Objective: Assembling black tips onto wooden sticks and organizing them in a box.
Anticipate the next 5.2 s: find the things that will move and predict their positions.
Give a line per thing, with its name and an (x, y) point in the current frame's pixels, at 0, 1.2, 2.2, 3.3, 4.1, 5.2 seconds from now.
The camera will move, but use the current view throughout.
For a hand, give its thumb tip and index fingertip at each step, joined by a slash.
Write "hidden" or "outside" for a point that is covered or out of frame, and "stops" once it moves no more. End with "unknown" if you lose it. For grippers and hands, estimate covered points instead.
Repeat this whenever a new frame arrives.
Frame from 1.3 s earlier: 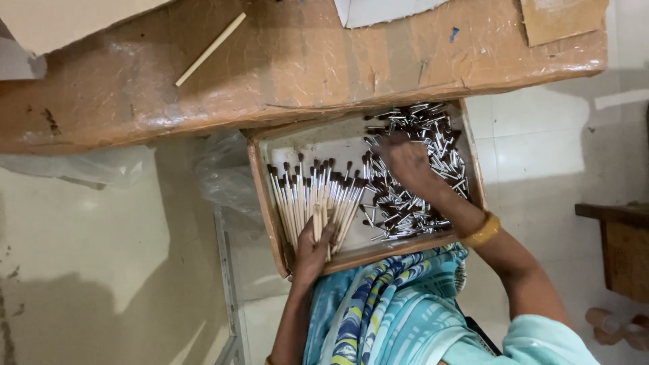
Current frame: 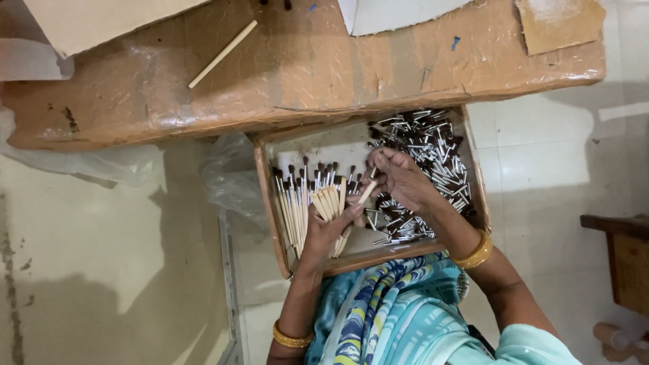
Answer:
black brush tip with metal ferrule: hidden hidden hidden (367, 133) (362, 172) hidden
left hand: (357, 206)/(358, 196) (352, 211)/(356, 201) (336, 208)/(339, 201) (334, 204)/(347, 197) (341, 208)/(357, 205) (335, 214)/(333, 203)
right hand: (381, 154)/(371, 162) (379, 169)/(377, 173) (391, 129)/(386, 133) (367, 151)/(369, 147) (365, 159)/(359, 167) (361, 183)/(359, 184)

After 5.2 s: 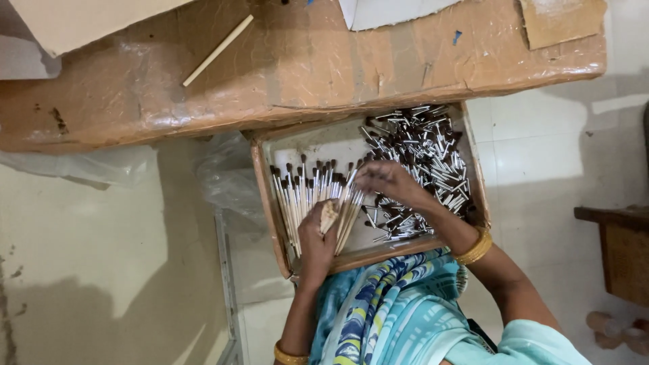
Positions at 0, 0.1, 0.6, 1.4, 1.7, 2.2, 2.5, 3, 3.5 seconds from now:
bundle of bare wooden sticks: (328, 216) (317, 221) (310, 220) (338, 217) (310, 223) (319, 214) (320, 215) (311, 222) (321, 212)
left hand: (333, 214)/(331, 203) (321, 221)/(321, 207) (325, 217)/(326, 204) (345, 220)/(344, 208) (321, 227)/(322, 218) (337, 214)/(341, 205) (341, 215)/(343, 205) (319, 232)/(314, 218) (337, 215)/(344, 208)
right hand: (359, 183)/(357, 184) (377, 154)/(373, 151) (364, 130)/(363, 128) (361, 175)/(360, 180) (378, 139)/(375, 135) (362, 166)/(358, 168) (361, 174)/(362, 175) (382, 141)/(380, 137) (361, 166)/(358, 170)

